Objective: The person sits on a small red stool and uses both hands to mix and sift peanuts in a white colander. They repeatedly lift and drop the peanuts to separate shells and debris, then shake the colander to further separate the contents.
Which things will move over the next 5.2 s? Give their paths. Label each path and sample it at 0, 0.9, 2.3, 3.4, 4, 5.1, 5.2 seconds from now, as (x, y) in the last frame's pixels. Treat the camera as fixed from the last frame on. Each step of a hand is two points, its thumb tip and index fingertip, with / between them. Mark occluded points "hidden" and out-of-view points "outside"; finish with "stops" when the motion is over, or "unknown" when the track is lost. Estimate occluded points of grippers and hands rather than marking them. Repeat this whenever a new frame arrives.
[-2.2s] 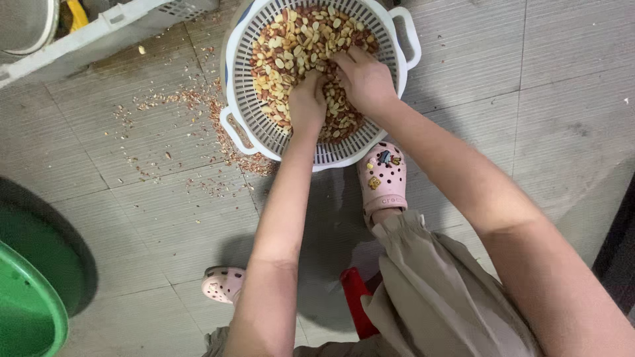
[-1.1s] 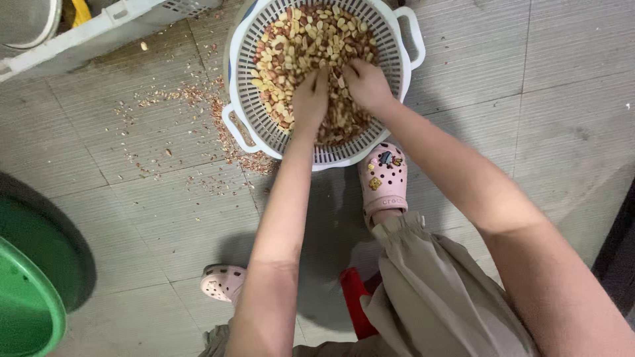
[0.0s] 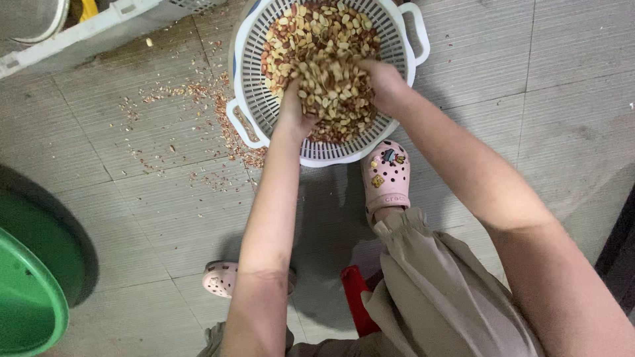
left hand: (298, 79)/(310, 80) (285, 41)/(299, 29) (312, 42)/(294, 35) (259, 29)/(281, 20) (318, 48)/(330, 59) (274, 69)/(280, 57) (286, 72)/(288, 60)
right hand: (360, 65)/(350, 74) (364, 29)/(342, 21) (333, 43)/(312, 45) (367, 31)/(330, 26) (360, 34)/(338, 47) (365, 41)/(355, 39) (369, 39)/(364, 31)

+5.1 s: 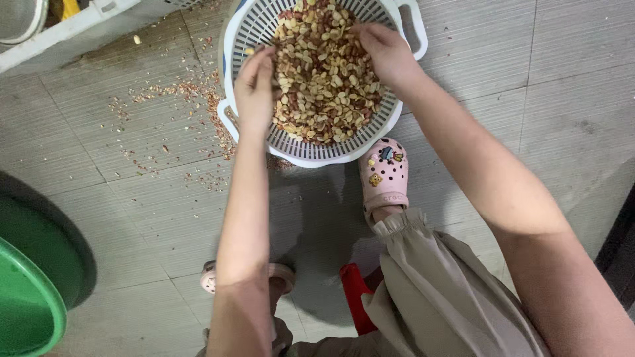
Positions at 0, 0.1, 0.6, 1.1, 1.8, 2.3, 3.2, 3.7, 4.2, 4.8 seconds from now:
white plastic colander: (319, 73) (319, 73) (319, 73) (319, 73) (319, 73) (321, 71) (330, 71) stops
left hand: (268, 64)/(274, 52) (281, 67)/(283, 55) (314, 50)/(315, 31) (309, 62)/(314, 50) (295, 73)/(293, 65) (295, 111)/(288, 108) (306, 109)/(296, 109) stops
right hand: (362, 34)/(351, 32) (366, 32)/(361, 23) (373, 44)/(364, 32) (366, 49)/(358, 35) (360, 44)/(355, 35) (336, 59)/(330, 49) (320, 51)/(316, 40) (320, 53)/(311, 40) (328, 47)/(322, 47) (328, 57)/(325, 53)

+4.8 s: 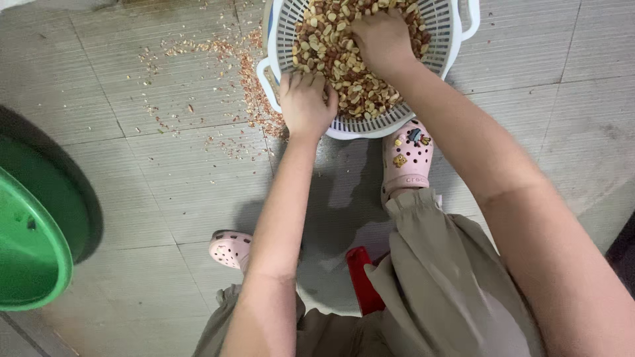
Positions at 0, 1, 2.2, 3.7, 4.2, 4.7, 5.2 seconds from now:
pile of peanuts: (357, 52) (357, 52) (348, 55) (352, 53) (341, 48) (342, 46) (348, 45)
left hand: (330, 85)/(321, 88) (326, 90)/(318, 90) (324, 88)/(318, 86) outside (349, 8)/(367, 2) (360, 35)/(350, 10) (344, 3)/outside
right hand: (359, 37)/(356, 32) (321, 75)/(317, 66) (375, 28)/(378, 27) (411, 6)/outside (385, 4)/(360, 2) (370, 23)/(344, 27) (375, 9)/(337, 10)

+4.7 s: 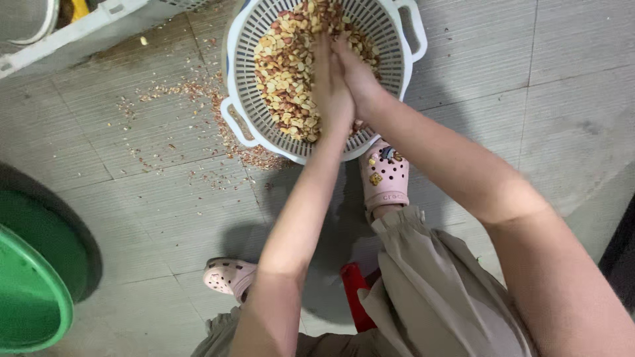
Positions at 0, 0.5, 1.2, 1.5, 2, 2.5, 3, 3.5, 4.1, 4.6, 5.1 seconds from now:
left hand: (329, 58)/(318, 35) (309, 31)/(296, 22) (306, 27)/(288, 26) (310, 21)/(314, 23) (280, 43)/(313, 27) (303, 59)/(312, 52) (311, 90)/(292, 107) (287, 66)/(281, 60) (311, 82)/(329, 81) (334, 87)/(314, 41) (320, 86)/(325, 69)
right hand: (337, 46)/(314, 51) (336, 35)/(304, 37) (337, 28)/(306, 38) (343, 30)/(313, 39) (369, 21)/(314, 32) (377, 23)/(350, 23) (366, 83)/(373, 81) (351, 49)/(356, 48) (358, 71)/(346, 82) (355, 40)/(352, 21) (354, 81)/(348, 57)

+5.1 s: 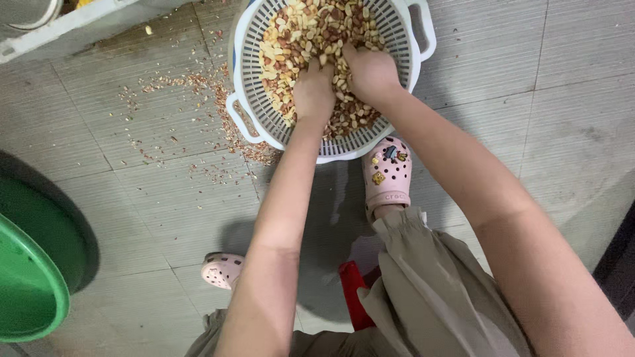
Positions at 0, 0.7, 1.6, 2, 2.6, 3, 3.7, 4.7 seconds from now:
left hand: (324, 83)/(329, 66) (298, 15)/(300, 12) (317, 80)/(320, 64) (312, 63)/(292, 35) (316, 59)/(325, 62) (337, 112)/(329, 74) (325, 66)/(298, 29) (339, 140)/(335, 89)
right hand: (359, 79)/(353, 54) (360, 33)/(349, 30) (353, 77)/(354, 58) (352, 51)/(352, 29) (345, 63)/(343, 64) (351, 99)/(342, 65) (350, 56)/(355, 33) (351, 125)/(342, 82)

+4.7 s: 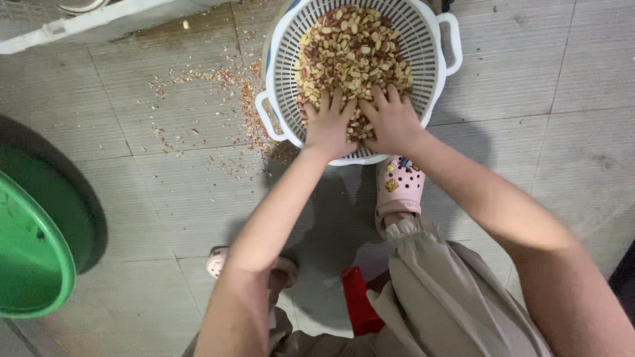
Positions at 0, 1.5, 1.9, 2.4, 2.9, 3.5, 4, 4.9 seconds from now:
left hand: (353, 147)/(353, 97) (346, 126)/(348, 83) (339, 99)/(339, 90) (321, 90)/(299, 97) (352, 81)/(351, 60) (347, 94)/(350, 77) (339, 115)/(333, 98) (339, 114)/(323, 103)
right hand: (365, 133)/(361, 90) (372, 123)/(369, 80) (374, 99)/(375, 91) (383, 70)/(396, 51) (362, 90)/(356, 64) (373, 87)/(372, 85) (386, 68)/(384, 58) (358, 66)/(367, 50)

